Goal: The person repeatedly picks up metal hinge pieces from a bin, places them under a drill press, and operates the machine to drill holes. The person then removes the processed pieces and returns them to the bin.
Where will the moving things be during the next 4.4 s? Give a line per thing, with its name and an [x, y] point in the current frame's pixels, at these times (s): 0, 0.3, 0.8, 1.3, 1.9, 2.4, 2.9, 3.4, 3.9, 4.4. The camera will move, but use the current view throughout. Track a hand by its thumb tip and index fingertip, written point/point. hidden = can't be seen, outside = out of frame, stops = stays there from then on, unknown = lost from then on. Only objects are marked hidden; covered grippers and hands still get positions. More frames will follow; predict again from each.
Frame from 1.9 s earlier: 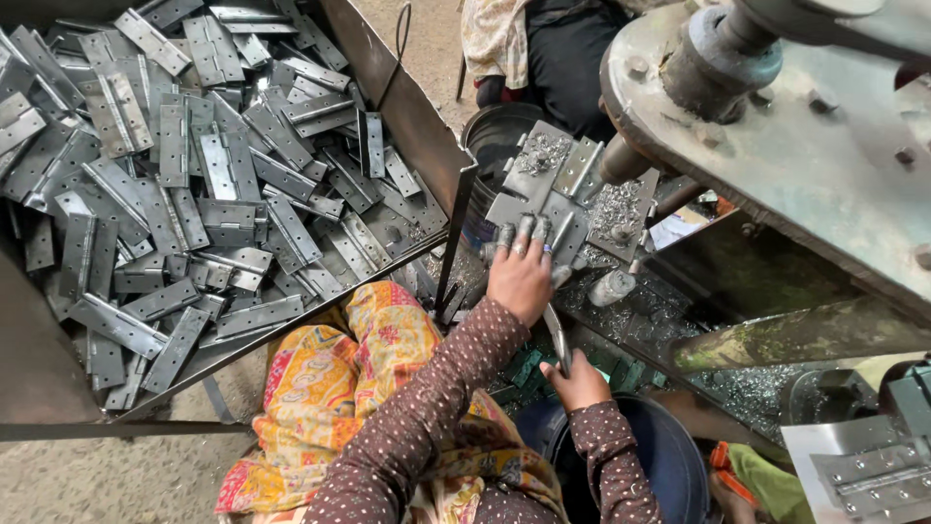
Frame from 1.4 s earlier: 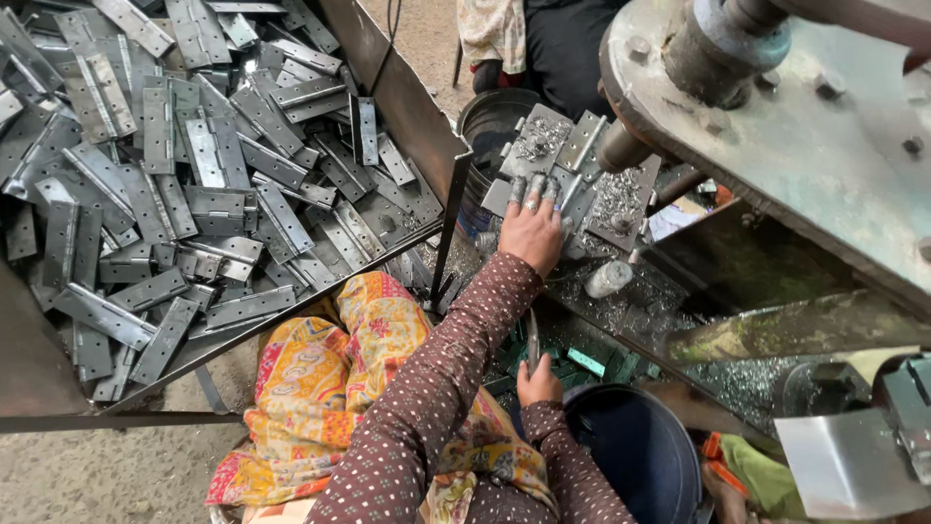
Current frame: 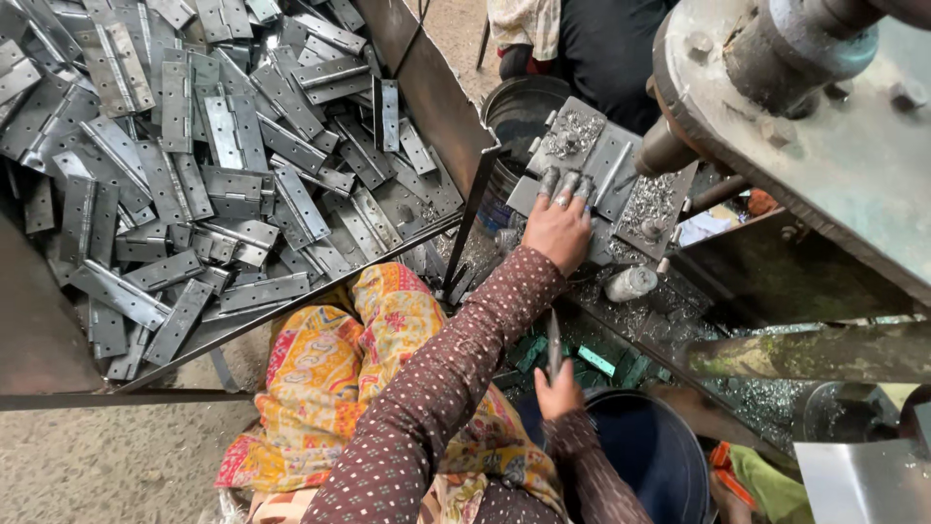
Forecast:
steel hinge: [610, 175] [606, 166] [587, 200] [598, 228] [590, 214] [582, 208] [593, 207] [593, 185] [605, 161] [608, 164]
left hand: [583, 222]/[580, 215] [583, 209]/[577, 206] [562, 254]/[559, 241] [613, 260]/[612, 251] [572, 253]/[568, 234] [571, 245]/[566, 232] [573, 243]/[569, 229] [582, 213]/[574, 204] [587, 210]/[578, 206] [582, 217]/[575, 214]
right hand: [538, 364]/[559, 362] [536, 372]/[560, 367] [563, 357]/[583, 352] [582, 349]/[610, 335] [550, 364]/[579, 358] [536, 365]/[565, 351] [532, 366]/[553, 359] [536, 363]/[555, 357] [549, 363]/[571, 360] [549, 371]/[569, 374]

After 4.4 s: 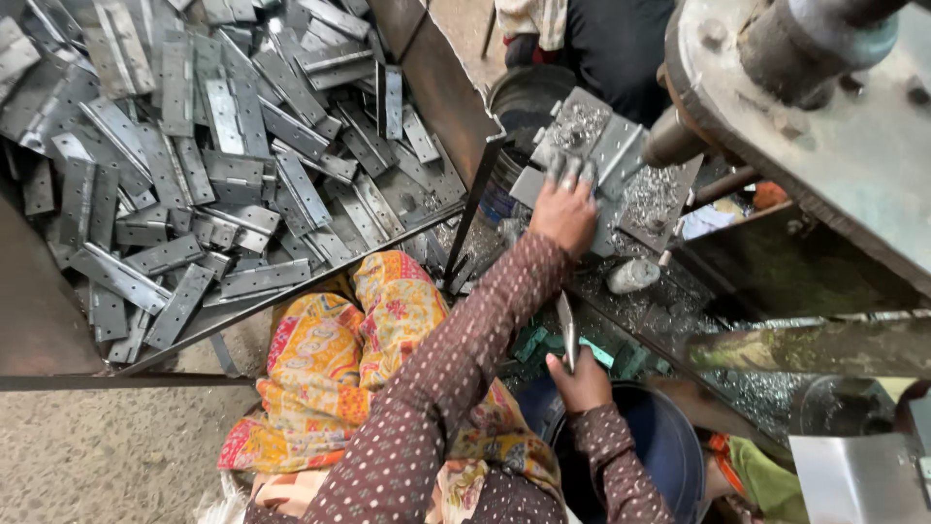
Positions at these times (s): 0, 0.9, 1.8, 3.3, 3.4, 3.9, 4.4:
bent metal lever handle: [566, 320] [589, 306] [575, 314] [552, 335] [555, 332] [541, 317] [578, 319]
steel hinge: [179, 306] [128, 339] [322, 245] [611, 213] [607, 212] [592, 327] [621, 186]
left hand: [588, 209]/[580, 205] [214, 276]/[205, 267] [311, 255]/[326, 229] [591, 239]/[581, 233] [592, 250]/[575, 241] [572, 342]/[580, 311] [595, 225]/[585, 219]
right hand: [549, 364]/[569, 367] [577, 346]/[596, 353] [563, 351]/[584, 352] [534, 362]/[554, 359] [541, 362]/[561, 359] [521, 373]/[541, 362] [563, 352]/[587, 356]

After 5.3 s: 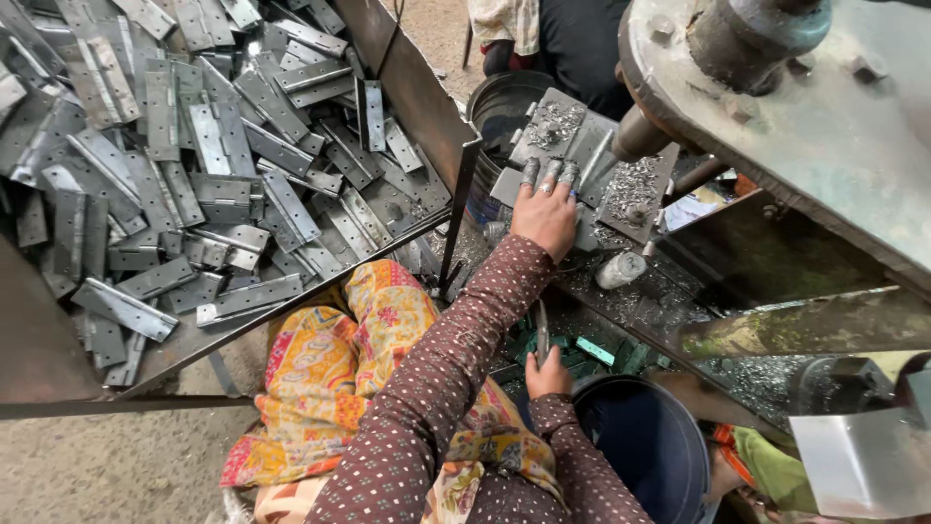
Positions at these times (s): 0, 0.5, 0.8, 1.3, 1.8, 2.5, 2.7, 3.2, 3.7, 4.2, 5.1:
steel hinge: [589, 163] [594, 148] [595, 143] [578, 247] [562, 202] [573, 196] [571, 204] [581, 177] [594, 141] [569, 217] [590, 163]
left hand: [570, 209]/[565, 201] [571, 188]/[566, 190] [570, 185]/[565, 191] [555, 279]/[560, 263] [570, 221]/[553, 188] [559, 222]/[552, 208] [560, 227]/[553, 217] [557, 223]/[553, 210] [568, 209]/[565, 206] [548, 255]/[541, 226] [566, 208]/[559, 203]
right hand: [529, 351]/[545, 351] [534, 356]/[552, 357] [536, 354]/[554, 355] [576, 333]/[599, 325] [544, 356]/[572, 349] [523, 355]/[542, 350] [535, 360]/[561, 348] [531, 355]/[548, 352] [535, 352]/[553, 350] [530, 357]/[548, 357] [537, 355]/[558, 353]

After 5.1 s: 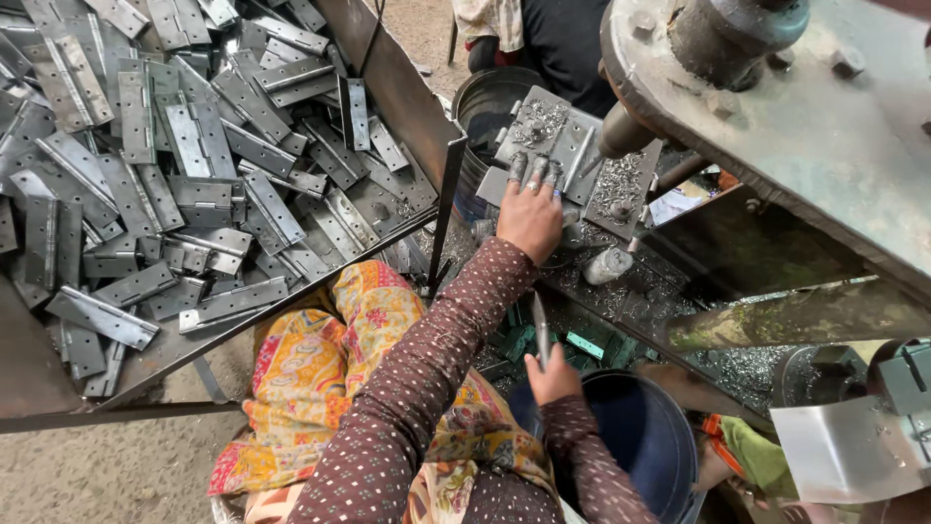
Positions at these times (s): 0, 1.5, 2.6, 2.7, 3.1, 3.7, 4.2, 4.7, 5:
bent metal lever handle: [540, 320] [556, 305] [553, 325] [554, 319] [552, 316] [532, 327] [539, 320] [552, 309] [534, 323]
steel hinge: [576, 163] [580, 138] [580, 138] [580, 138] [580, 138] hidden hidden hidden hidden
steel hinge: hidden [236, 234] [552, 217] [555, 208] [568, 198] [566, 198] [565, 176] [577, 156] [578, 159]
left hand: [553, 208]/[546, 203] [257, 240]/[254, 243] [551, 285]/[554, 270] [550, 274]/[560, 253] [558, 236]/[545, 220] [547, 236]/[542, 228] [551, 208]/[546, 204] [557, 202]/[552, 200] [556, 211]/[551, 207]
right hand: [527, 355]/[548, 352] [541, 342]/[565, 346] [535, 348]/[560, 349] [535, 348]/[560, 350] [536, 349]/[565, 348] [523, 353]/[540, 354] [529, 354]/[549, 352] [538, 359]/[559, 365] [516, 353]/[532, 353]

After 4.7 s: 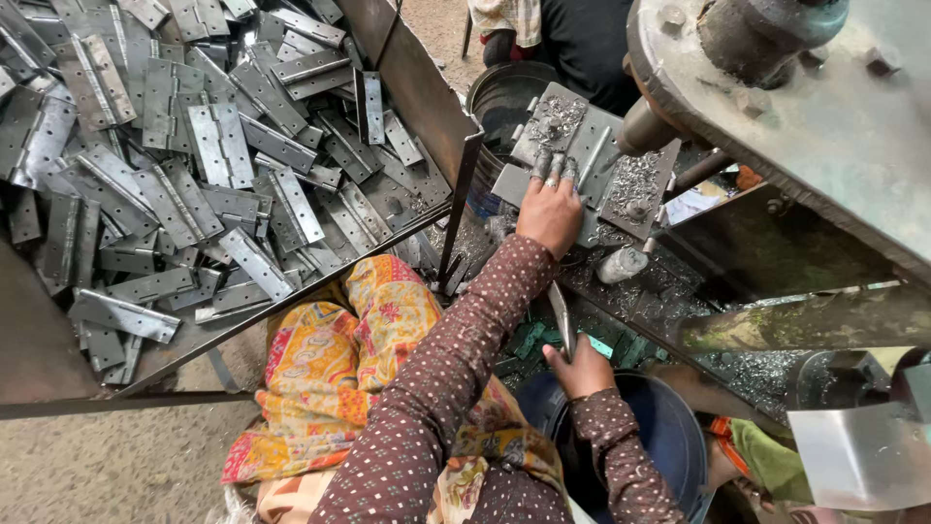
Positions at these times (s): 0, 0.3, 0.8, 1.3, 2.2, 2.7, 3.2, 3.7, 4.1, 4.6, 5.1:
bent metal lever handle: [560, 311] [541, 325] [538, 328] [559, 327] [558, 318] [537, 327] [547, 325] [556, 316] [543, 331] [544, 325] [563, 306]
steel hinge: [591, 157] [591, 161] [596, 144] [572, 223] [555, 212] [575, 198] [578, 176] [588, 161] [586, 167] [586, 140] [599, 139]
steel hinge: [256, 265] [256, 265] [256, 265] [256, 265] [256, 265] [256, 265] [256, 265] [256, 265] [256, 265] [256, 265] [210, 274]
left hand: [570, 204]/[564, 202] [568, 213]/[563, 208] [573, 190]/[565, 192] [553, 276]/[550, 263] [566, 248]/[532, 219] [563, 230]/[560, 217] [565, 210]/[562, 202] [564, 216]/[563, 209] [560, 220]/[561, 209] [567, 205]/[565, 198] [270, 269]/[234, 259]
right hand: [546, 362]/[566, 368] [523, 355]/[539, 355] [528, 356]/[544, 355] [541, 354]/[564, 358] [542, 352]/[565, 354] [528, 354]/[545, 355] [535, 358]/[553, 359] [543, 361]/[565, 360] [531, 360]/[551, 355] [531, 356]/[546, 356] [551, 345]/[572, 352]

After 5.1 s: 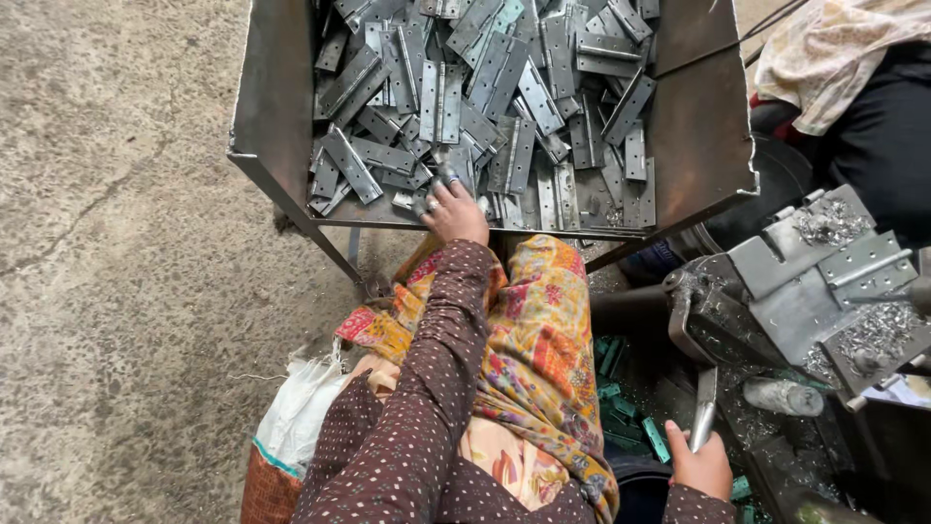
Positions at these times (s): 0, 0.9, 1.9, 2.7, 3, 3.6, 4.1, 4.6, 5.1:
bent metal lever handle: [704, 396] [691, 402] [651, 397] [660, 398] [669, 401] [668, 407] [685, 410] [689, 415] [690, 406]
steel hinge: [448, 175] [845, 289] [852, 328] [876, 315] [876, 297] [899, 291] [863, 323] [899, 374] [814, 318]
left hand: [471, 195]/[452, 170] [754, 281]/[785, 273] [780, 336]/[780, 324] [778, 333]/[779, 323] [800, 315]/[796, 306] [815, 310]/[801, 303] [760, 348]/[757, 343] [845, 391]/[839, 385] [774, 351]/[761, 299]
right hand: [669, 423]/[683, 442] [655, 427]/[671, 444] [626, 417]/[642, 428] [629, 413]/[644, 423] [638, 426]/[649, 438] [637, 425]/[650, 438] [649, 433]/[660, 449] [656, 432]/[667, 448] [653, 431]/[670, 450]

